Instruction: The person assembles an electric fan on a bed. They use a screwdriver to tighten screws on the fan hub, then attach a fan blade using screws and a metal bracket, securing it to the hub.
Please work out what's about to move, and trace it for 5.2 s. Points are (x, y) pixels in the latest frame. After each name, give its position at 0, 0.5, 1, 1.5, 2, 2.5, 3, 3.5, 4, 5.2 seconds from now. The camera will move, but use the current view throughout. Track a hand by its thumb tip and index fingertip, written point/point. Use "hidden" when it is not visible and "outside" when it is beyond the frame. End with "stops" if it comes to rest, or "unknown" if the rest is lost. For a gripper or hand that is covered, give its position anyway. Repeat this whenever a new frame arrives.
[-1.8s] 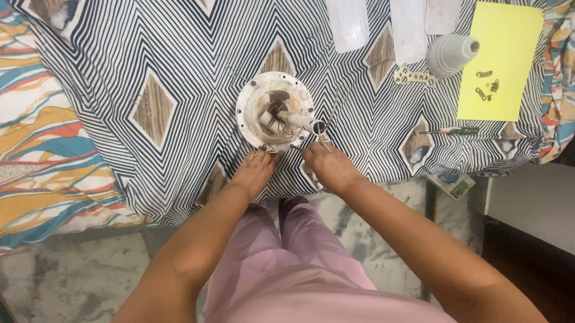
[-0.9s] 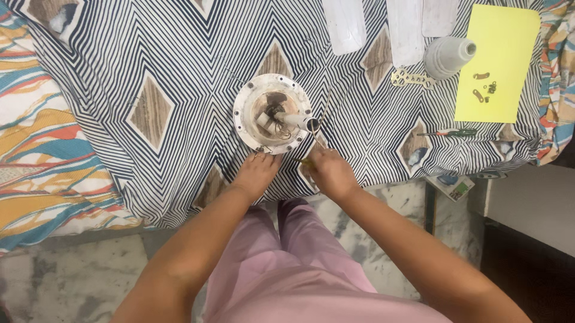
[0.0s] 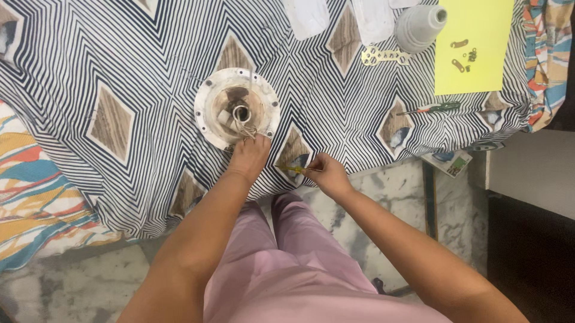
yellow-handled screwdriver: (296, 169) (289, 161) (265, 149) (260, 151) (259, 143) hidden hidden hidden (255, 151) (271, 151)
left hand: (260, 150)/(261, 142) (256, 162)/(241, 153) (233, 172)/(238, 147) (232, 175)/(241, 148) (224, 187)/(233, 169) (214, 189)/(224, 174) (224, 182)/(231, 173) (226, 184)/(235, 175) (231, 180)/(238, 173) (233, 182)/(240, 172)
right hand: (304, 172)/(312, 172) (294, 164)/(302, 159) (269, 154)/(275, 149) (263, 154)/(271, 147) (278, 156)/(274, 148) (277, 147)/(278, 142) (270, 162)/(254, 158) (276, 164)/(270, 161) (268, 154)/(266, 151) (279, 160)/(287, 153)

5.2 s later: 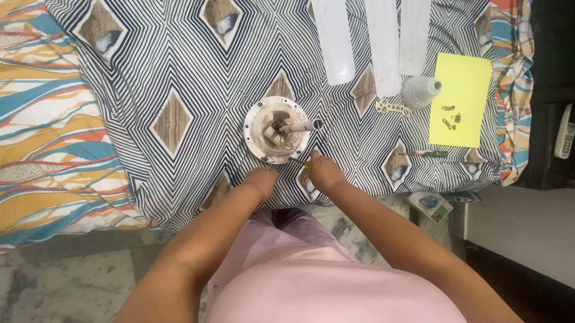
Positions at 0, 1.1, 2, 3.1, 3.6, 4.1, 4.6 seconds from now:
yellow-handled screwdriver: (304, 162) (331, 189) (307, 161) (298, 162) (292, 156) (297, 160) (311, 161)
left hand: (267, 184)/(272, 178) (289, 160)/(289, 159) (267, 180)/(275, 170) (267, 177)/(277, 163) stops
right hand: (310, 170)/(315, 165) (337, 194)/(339, 194) (309, 166)/(315, 170) (301, 166)/(308, 168) (298, 167)/(295, 160) (305, 167)/(308, 167) (316, 166)/(321, 163)

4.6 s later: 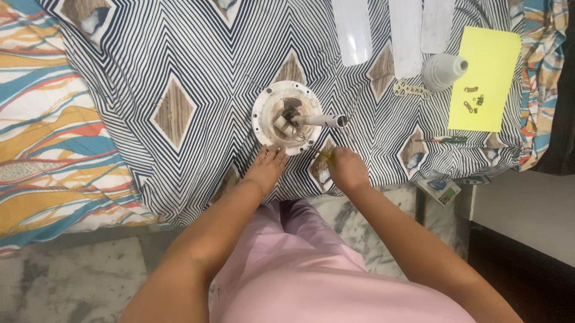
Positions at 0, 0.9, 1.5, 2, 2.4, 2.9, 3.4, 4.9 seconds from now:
yellow-handled screwdriver: (324, 154) (326, 153) (320, 149) (421, 187) (493, 262) (554, 312) outside (475, 122)
small dark screw: hidden hidden (309, 136) (396, 185) (464, 253) (538, 305) outside hidden
left hand: (274, 170)/(286, 153) (301, 153)/(303, 150) (308, 159)/(305, 157) (358, 183)/(356, 175) (409, 241)/(412, 227) (486, 268)/(489, 257) (559, 248)/(554, 238) (456, 127)/(455, 124)
right hand: (330, 159)/(335, 157) (318, 162)/(321, 150) (317, 156)/(322, 145) (400, 188)/(396, 188) (469, 256)/(460, 256) (534, 307)/(526, 297) outside/(574, 282) (472, 131)/(471, 130)

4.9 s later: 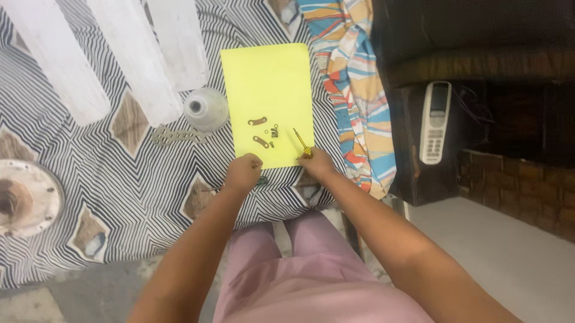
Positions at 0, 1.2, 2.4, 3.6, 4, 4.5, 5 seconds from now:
yellow-handled screwdriver: (305, 148) (296, 193) (30, 303) outside outside stops
left hand: (257, 166)/(259, 163) (236, 214)/(234, 203) outside outside outside/(4, 244) (4, 275)/(11, 244) (6, 265)/(9, 243)
right hand: (299, 161)/(304, 159) (298, 200)/(294, 192) (42, 315)/(46, 296) outside outside outside outside

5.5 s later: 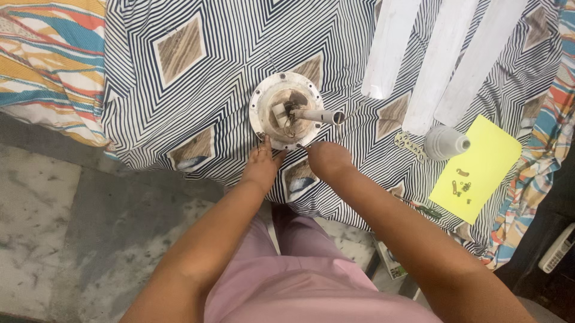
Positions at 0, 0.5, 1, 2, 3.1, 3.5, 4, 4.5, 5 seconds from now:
yellow-handled screwdriver: (304, 147) (303, 147) (301, 147) (302, 148) (305, 150) (304, 146) (310, 159) (323, 154) (308, 143)
left hand: (270, 164)/(285, 149) (272, 165)/(285, 150) (266, 169)/(284, 151) (270, 164)/(286, 150) (268, 165)/(286, 147) (266, 166)/(284, 148) (265, 165)/(286, 147) (286, 167)/(288, 162) (295, 163)/(290, 153)
right hand: (308, 153)/(316, 158) (307, 155)/(316, 148) (317, 162)/(308, 156) (314, 155)/(314, 152) (312, 157)/(318, 150) (316, 157)/(314, 152) (322, 165)/(319, 156) (317, 158)/(322, 154) (301, 146)/(304, 138)

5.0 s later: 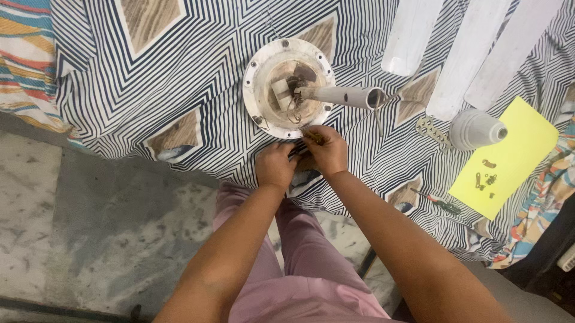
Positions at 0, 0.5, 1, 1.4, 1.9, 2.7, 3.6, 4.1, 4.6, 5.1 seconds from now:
yellow-handled screwdriver: (314, 137) (330, 140) (459, 232) outside outside outside (565, 315) (500, 220) (506, 252) (493, 218)
left hand: (296, 159)/(291, 147) (304, 160)/(303, 154) (349, 253)/(344, 237) outside outside outside (529, 310)/(521, 299) (493, 266)/(486, 257) (486, 260)/(481, 250) (482, 259)/(479, 244)
right hand: (305, 140)/(308, 130) (318, 147)/(318, 143) (422, 240)/(415, 227) outside outside outside (547, 318)/(536, 305) (488, 229)/(483, 224) (497, 260)/(490, 260) (483, 225)/(477, 223)

